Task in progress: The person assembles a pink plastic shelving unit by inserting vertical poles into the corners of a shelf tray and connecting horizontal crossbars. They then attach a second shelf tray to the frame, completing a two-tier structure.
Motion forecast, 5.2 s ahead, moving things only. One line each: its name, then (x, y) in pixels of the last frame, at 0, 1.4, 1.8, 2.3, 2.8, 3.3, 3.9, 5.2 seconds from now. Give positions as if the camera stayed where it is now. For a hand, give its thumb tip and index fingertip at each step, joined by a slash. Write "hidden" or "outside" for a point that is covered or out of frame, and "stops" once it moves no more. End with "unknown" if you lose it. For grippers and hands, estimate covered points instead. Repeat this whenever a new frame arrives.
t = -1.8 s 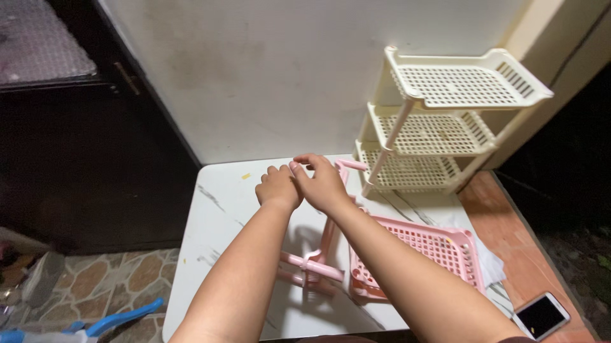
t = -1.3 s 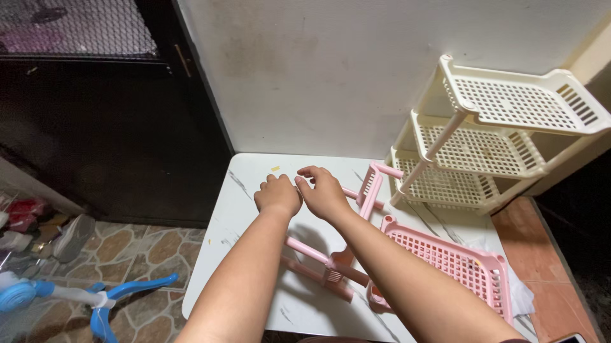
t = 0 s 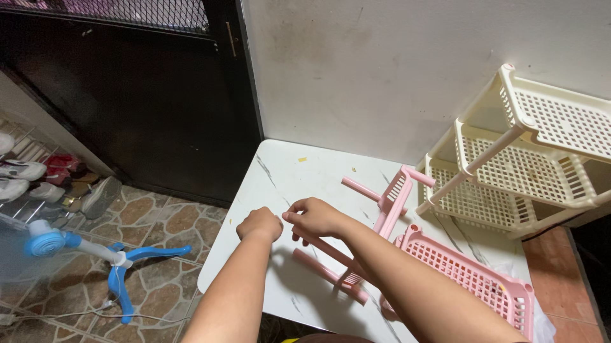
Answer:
pink shelf tray with attached poles: (376, 233) (346, 194) (350, 194) (355, 192) (351, 188) stops
pink plastic pole: (323, 247) (371, 215) (383, 221) (392, 224) (391, 220) (394, 216) stops
left hand: (276, 222)/(270, 226) (308, 191)/(293, 187) (318, 204)/(304, 193) (348, 196)/(350, 178) (347, 231)/(349, 216) (348, 231)/(355, 217) (348, 233)/(356, 219) (358, 239)/(356, 227)
right hand: (285, 216)/(288, 223) (358, 187)/(350, 194) (369, 197)/(364, 201) (370, 203)/(369, 203) (363, 211)/(364, 211) (365, 202)/(368, 217) (365, 209)/(368, 227) (374, 211)/(382, 221)

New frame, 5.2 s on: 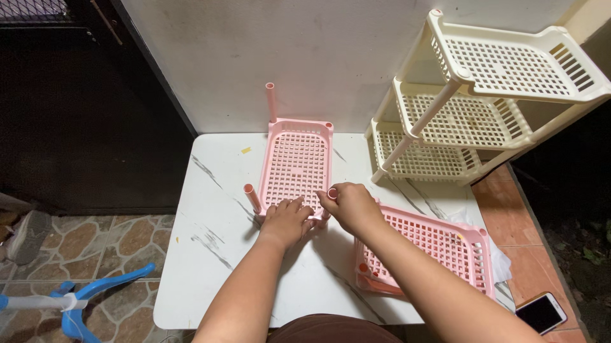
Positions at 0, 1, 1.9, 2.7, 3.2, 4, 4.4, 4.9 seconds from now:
right hand: (319, 195)/(331, 203) (318, 201)/(335, 197) (320, 202)/(336, 198) (333, 202)/(334, 202) (320, 207)/(337, 197) (333, 202)/(330, 201) (316, 202)/(326, 179) (324, 203)/(331, 199)

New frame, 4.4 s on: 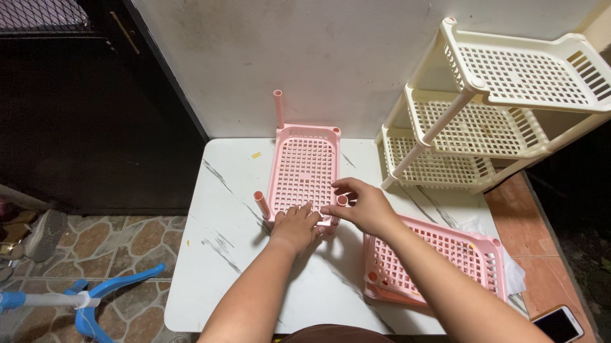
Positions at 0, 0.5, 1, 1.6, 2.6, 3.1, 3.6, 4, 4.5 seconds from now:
right hand: (326, 211)/(335, 187) (333, 211)/(340, 207) (336, 219)/(334, 196) (337, 213)/(335, 209) (333, 211)/(341, 207) (334, 216)/(335, 199) (334, 212)/(339, 208) (339, 214)/(333, 206) (333, 212)/(344, 204)

